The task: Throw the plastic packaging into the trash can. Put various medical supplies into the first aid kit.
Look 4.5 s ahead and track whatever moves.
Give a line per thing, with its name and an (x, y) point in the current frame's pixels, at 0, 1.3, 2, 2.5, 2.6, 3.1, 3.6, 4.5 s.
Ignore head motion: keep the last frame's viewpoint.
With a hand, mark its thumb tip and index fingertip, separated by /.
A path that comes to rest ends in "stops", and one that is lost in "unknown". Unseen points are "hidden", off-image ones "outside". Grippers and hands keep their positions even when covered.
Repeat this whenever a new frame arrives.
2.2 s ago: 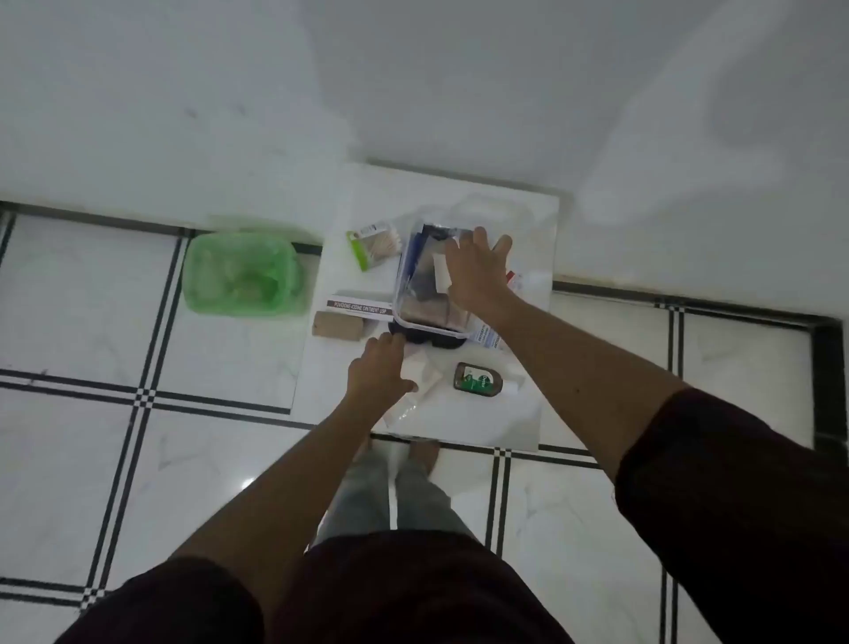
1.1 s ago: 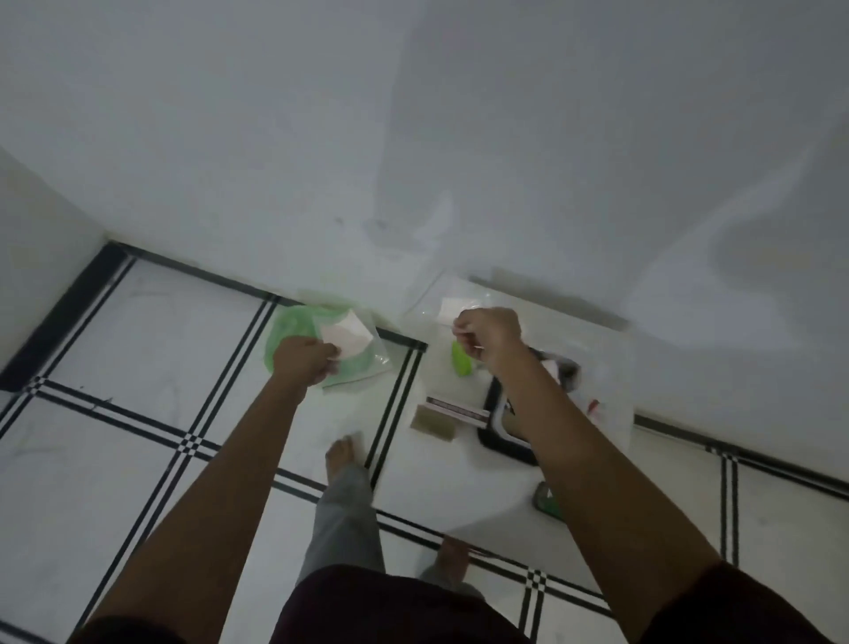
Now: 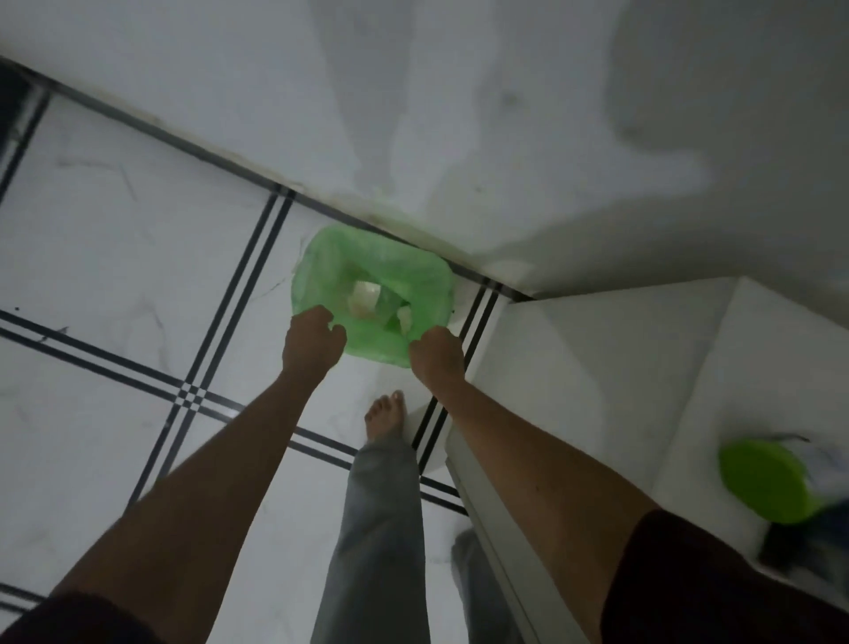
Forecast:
cotton swab tub with green lid: (785, 478) hidden (804, 472) (800, 461) outside outside outside outside
tan bandage roll: (735, 643) (735, 643) (735, 643) (735, 643) (735, 643) (735, 643) (735, 643) (720, 629)
left hand: (338, 329)/(330, 320) outside (842, 538)/(843, 469) (826, 531)/(821, 476) outside outside outside (785, 623)/(777, 559)
right hand: (421, 345)/(425, 347) outside outside outside outside outside outside outside

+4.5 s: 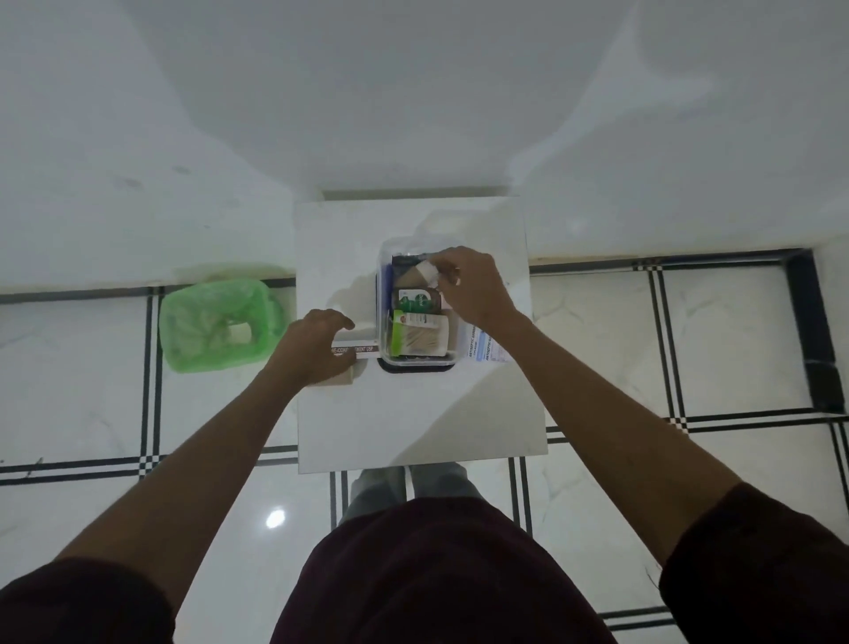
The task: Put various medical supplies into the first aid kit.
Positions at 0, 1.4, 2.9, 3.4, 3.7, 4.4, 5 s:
tan bandage roll: (334, 376) (433, 271) hidden hidden hidden hidden hidden
long white ointment box: (353, 347) (353, 347) (359, 265) (428, 275) (434, 287) (425, 301) (425, 301)
silver pill strip with red and yellow mark: hidden (486, 269) (420, 255) (441, 258) stops
white and blue adhesive bandage strips: (487, 347) (487, 347) (487, 347) (492, 335) (493, 336) (492, 336) (473, 265)
left hand: (351, 354)/(349, 327) (427, 275)/(423, 267) (372, 280)/(349, 260) (419, 294)/(411, 268) (408, 291)/(428, 266) (356, 293)/(355, 287) (366, 305)/(368, 307)
right hand: (446, 275)/(434, 264) (502, 277)/(493, 277) (437, 287)/(440, 292) (500, 313)/(499, 309) (498, 314)/(496, 310) (483, 349)/(492, 315) (470, 267)/(478, 261)

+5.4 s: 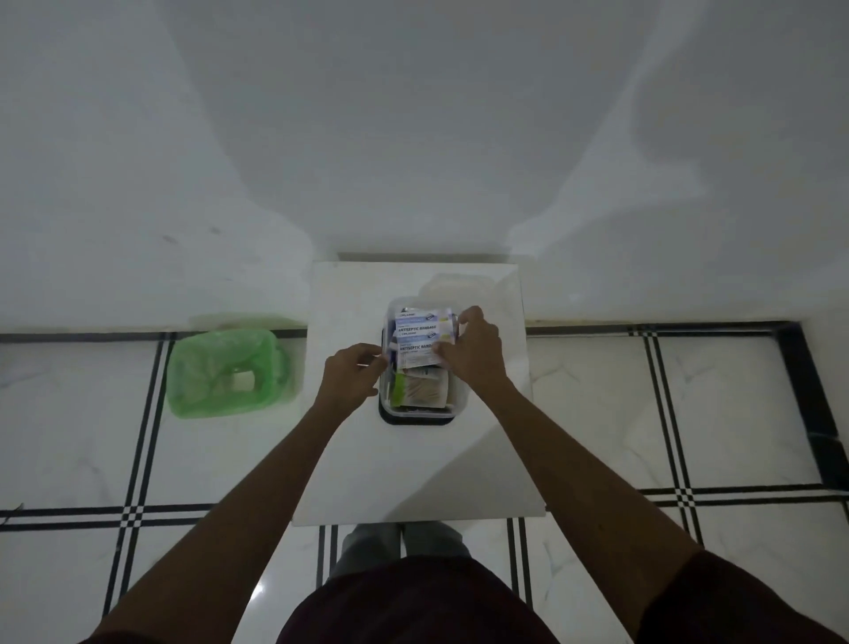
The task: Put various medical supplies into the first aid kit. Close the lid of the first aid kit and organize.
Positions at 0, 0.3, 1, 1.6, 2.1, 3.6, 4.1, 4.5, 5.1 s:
white and blue adhesive bandage strips: (424, 336) (376, 347) (376, 347) (376, 347) (376, 347) hidden hidden hidden hidden
clear plastic first aid box: (422, 359) (423, 356) (379, 366) (364, 364) (405, 359) (416, 366) (416, 366) (416, 366) hidden
black lid with first aid label: (417, 420) (417, 420) (434, 373) (427, 369) (441, 318) (416, 357) stops
left hand: (387, 355)/(383, 355) (388, 362)/(385, 374) (332, 375)/(338, 377) (320, 378)/(328, 374) (369, 369)/(373, 364) (378, 387)/(371, 379) (380, 386)/(370, 375) (384, 392)/(370, 385) (382, 353)/(380, 376)
right hand: (433, 345)/(457, 329) (481, 338)/(491, 337) (438, 392)/(451, 393) (454, 385)/(451, 401) (435, 345)/(445, 335) (452, 360)/(458, 371) (454, 362)/(462, 364) (456, 366)/(463, 365) (452, 354)/(456, 358)

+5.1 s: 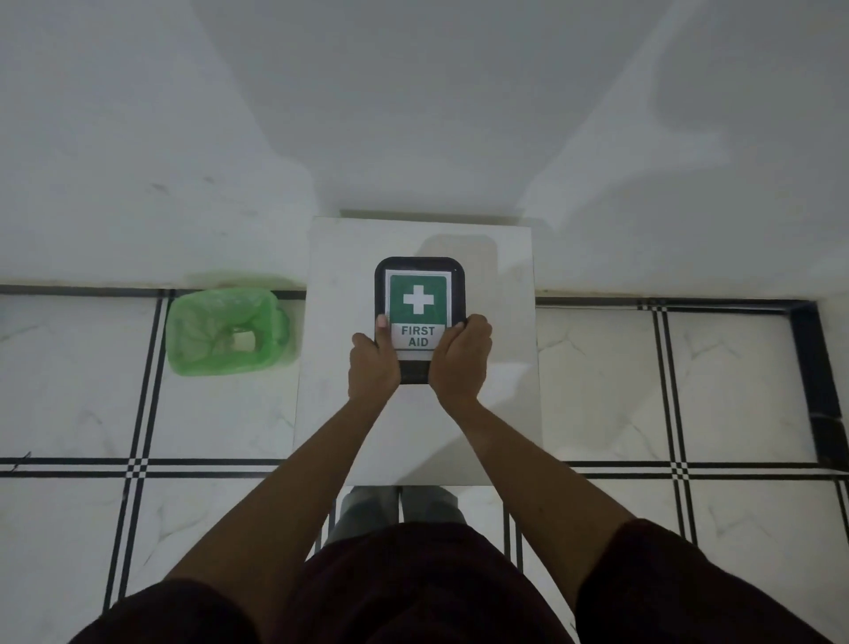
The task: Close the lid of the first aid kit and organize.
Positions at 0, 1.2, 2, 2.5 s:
left hand: (384, 316)/(382, 340) (381, 301)/(380, 325) (405, 282)/(385, 245) (405, 278)/(387, 249)
right hand: (459, 319)/(463, 324) (459, 279)/(453, 302) (420, 285)/(447, 249) (423, 291)/(441, 258)

